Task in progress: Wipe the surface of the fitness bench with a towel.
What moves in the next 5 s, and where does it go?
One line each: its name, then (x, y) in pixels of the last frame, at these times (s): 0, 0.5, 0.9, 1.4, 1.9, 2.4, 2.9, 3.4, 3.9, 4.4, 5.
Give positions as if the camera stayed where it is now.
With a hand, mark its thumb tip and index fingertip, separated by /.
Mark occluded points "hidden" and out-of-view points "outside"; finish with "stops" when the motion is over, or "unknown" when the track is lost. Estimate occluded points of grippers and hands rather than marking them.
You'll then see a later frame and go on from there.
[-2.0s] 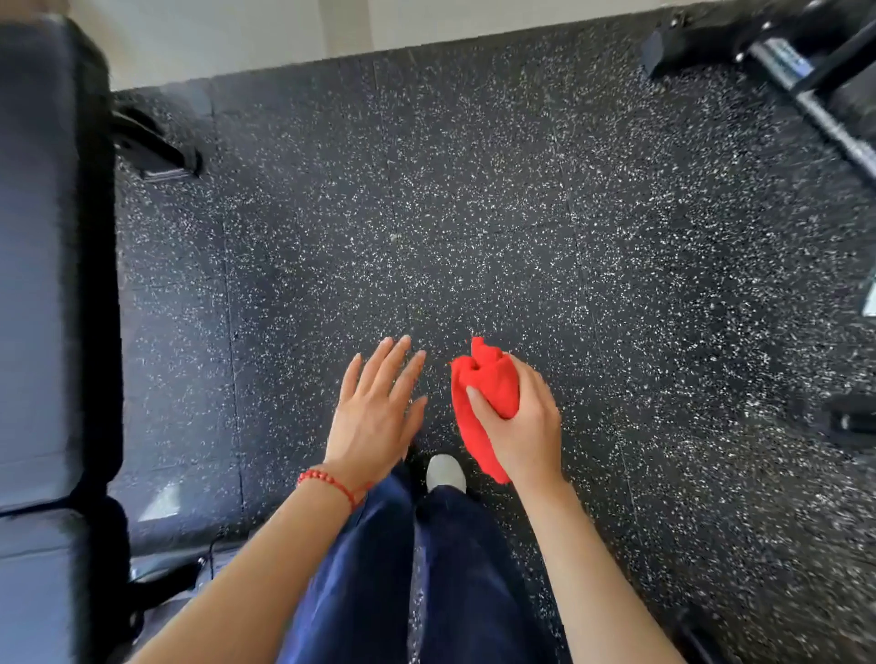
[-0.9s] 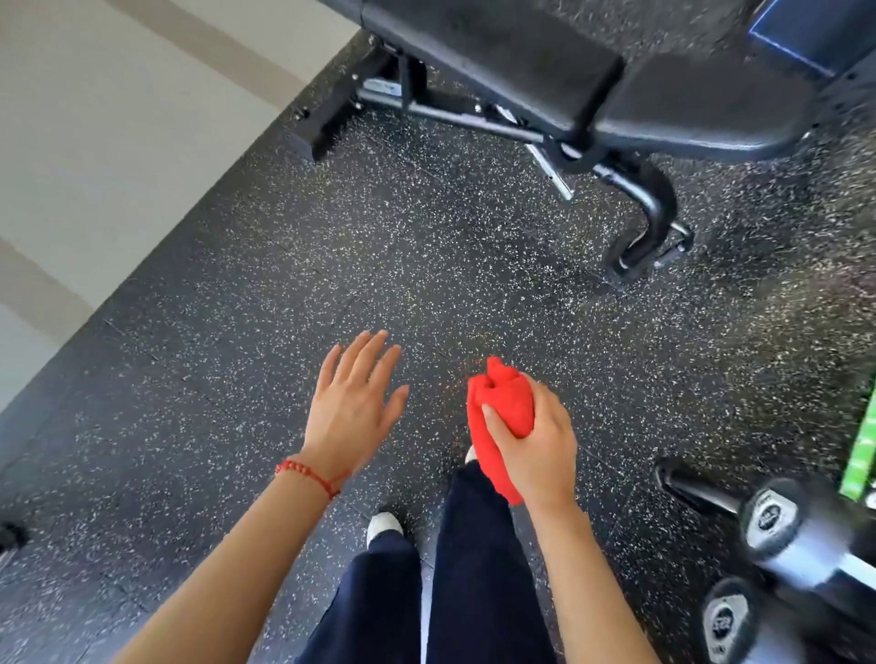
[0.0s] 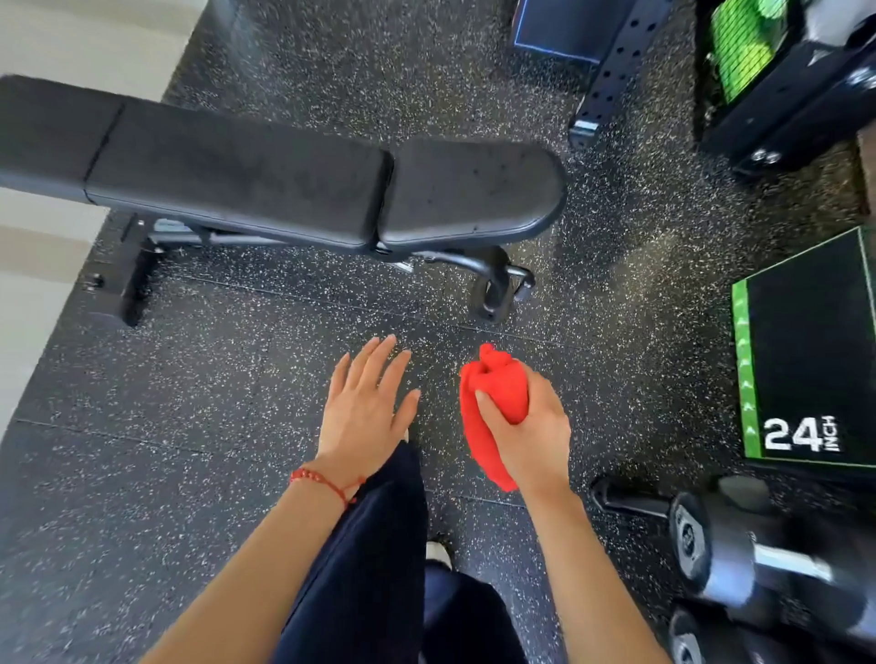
red towel: (493, 408) (505, 258) (540, 186) (531, 182) (519, 154) (506, 190) (485, 152) (463, 211) (448, 161) (422, 212) (405, 160)
left hand: (413, 386)/(398, 361) (420, 233)/(408, 224) (464, 190)/(450, 188) (463, 200)/(455, 192) (452, 207)/(445, 189) (447, 207)/(439, 190) (425, 218)/(412, 204) (414, 220)/(409, 208) (373, 224)/(363, 215) stops
right hand: (479, 389)/(509, 359) (494, 238)/(524, 224) (530, 170)/(554, 159) (512, 177)/(535, 163) (496, 141)/(519, 135) (486, 189)/(505, 174) (461, 146)/(477, 134) (446, 214)/(455, 197) (425, 156)/(439, 144) (403, 213)/(415, 198) (381, 155)/(397, 147)

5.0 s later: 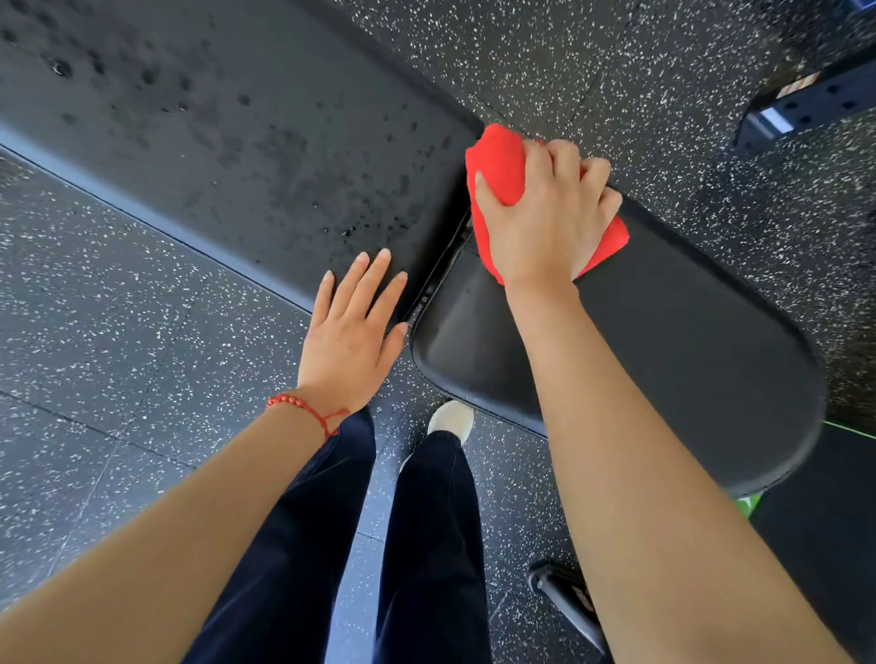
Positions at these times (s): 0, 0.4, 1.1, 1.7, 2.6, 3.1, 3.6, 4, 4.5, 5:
red towel: (527, 205) (474, 294) (407, 286) (404, 201) (348, 226) (343, 140) (243, 207) (282, 76) (154, 168) outside
left hand: (400, 318)/(396, 273) (374, 321)/(368, 275) (323, 262)/(307, 212) (252, 194)/(255, 139) (228, 181)/(235, 131) (173, 147)/(169, 91) (72, 111)/(77, 52) (56, 101)/(56, 38) (35, 86)/(45, 29) outside
right hand: (483, 173)/(522, 159) (430, 280)/(465, 258) (388, 238)/(422, 229) (396, 147)/(441, 165) (324, 187)/(377, 182) (311, 95)/(366, 89) (209, 172)/(267, 162) (241, 23)/(302, 19) (111, 140)/(170, 121) outside

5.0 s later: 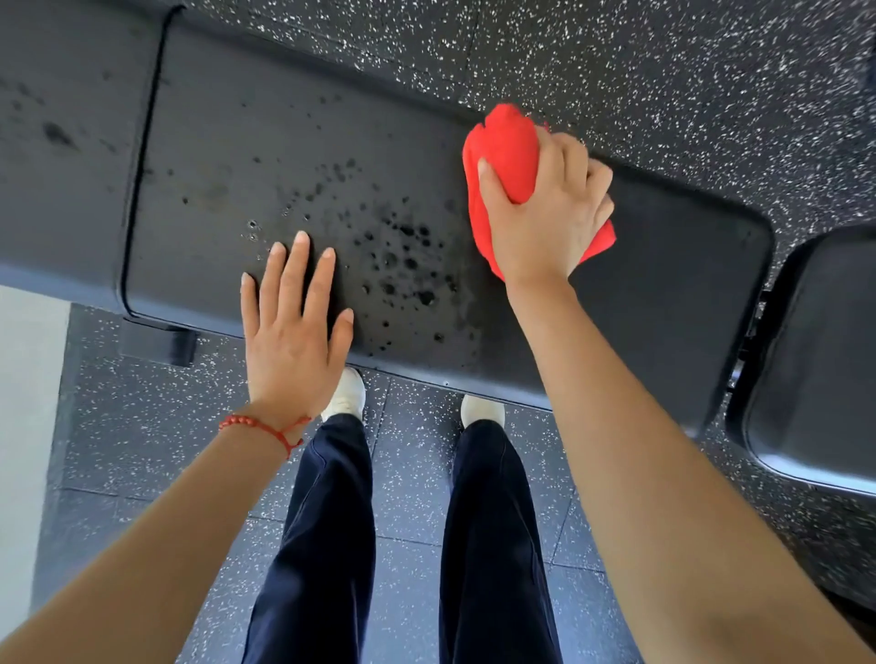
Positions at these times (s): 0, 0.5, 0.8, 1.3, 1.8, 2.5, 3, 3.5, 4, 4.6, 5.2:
red towel: (521, 192) (426, 349) (427, 277) (385, 224) (336, 277) (264, 216) (227, 214) (153, 195) (54, 227) (57, 52) outside
left hand: (343, 305)/(321, 251) (330, 311)/(317, 257) (285, 300)/(268, 242) (274, 291)/(266, 241) (229, 283)/(204, 234) (155, 269)/(132, 215) (70, 251)/(40, 196) (45, 246)/(36, 196) outside outside outside
right hand: (486, 160)/(528, 136) (389, 341)/(421, 304) (388, 252)/(426, 218) (343, 208)/(379, 170) (297, 272)/(314, 227) (218, 203)/(256, 161) (178, 190)/(219, 152) (96, 179)/(142, 137) (8, 216)/(36, 172) outside outside

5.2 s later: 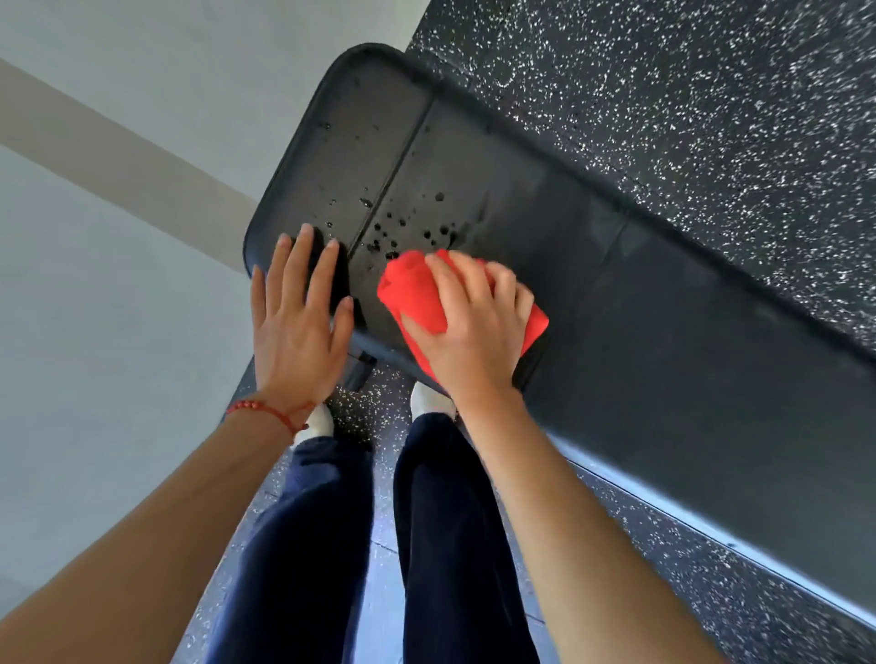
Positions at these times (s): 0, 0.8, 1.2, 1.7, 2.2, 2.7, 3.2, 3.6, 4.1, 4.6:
red towel: (443, 308) (362, 315) (386, 186) (340, 217) (278, 334) (410, 426) (462, 424) (415, 395) (541, 462) (522, 452)
left hand: (345, 293)/(330, 244) (275, 261)/(285, 211) (263, 261)/(274, 209) (235, 265)/(250, 216) (234, 257)/(246, 209) (386, 332)/(409, 288) (458, 359)/(499, 336) (452, 343)/(495, 334) (470, 351)/(513, 341) (580, 411)/(626, 407)
right hand: (410, 299)/(432, 260) (330, 304)/(362, 273) (350, 149)/(391, 129) (307, 188)/(353, 170) (246, 306)/(294, 281) (427, 403)/(454, 410) (491, 420)/(497, 435) (445, 396)/(449, 407) (577, 469)/(565, 475) (564, 456)/(553, 462)

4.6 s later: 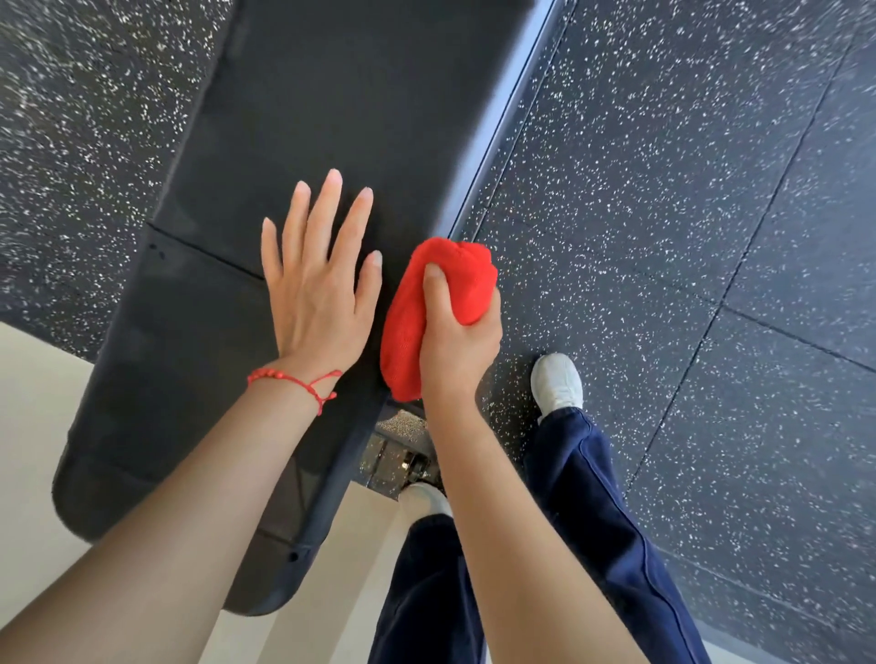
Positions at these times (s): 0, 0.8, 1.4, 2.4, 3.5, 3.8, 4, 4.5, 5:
red towel: (435, 309) (482, 194) (512, 139) (551, 63) outside outside outside outside outside
left hand: (369, 253)/(361, 195) (376, 249)/(367, 198) (428, 106)/(413, 48) (459, 25)/outside outside outside outside outside outside
right hand: (429, 263)/(450, 267) (477, 148)/(502, 156) (505, 98)/(535, 102) (539, 26)/(562, 26) outside outside outside outside outside

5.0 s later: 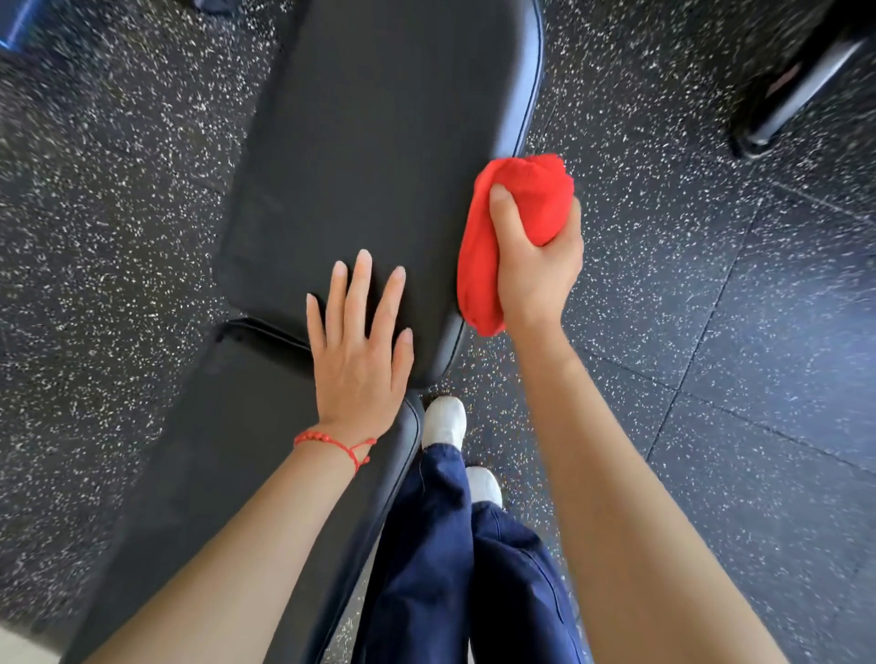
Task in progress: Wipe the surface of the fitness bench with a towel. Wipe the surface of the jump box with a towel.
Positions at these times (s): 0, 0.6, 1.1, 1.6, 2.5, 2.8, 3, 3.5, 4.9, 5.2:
red towel: (512, 233) (485, 312) (544, 126) (516, 261) outside outside outside outside outside outside
left hand: (401, 327)/(393, 268) (417, 193)/(407, 122) (418, 198)/(408, 125) (419, 193)/(408, 126) outside outside outside outside outside outside
right hand: (495, 189)/(523, 196) (468, 266)/(494, 260) (524, 70)/(553, 82) (482, 221)/(512, 205) outside outside outside outside outside outside

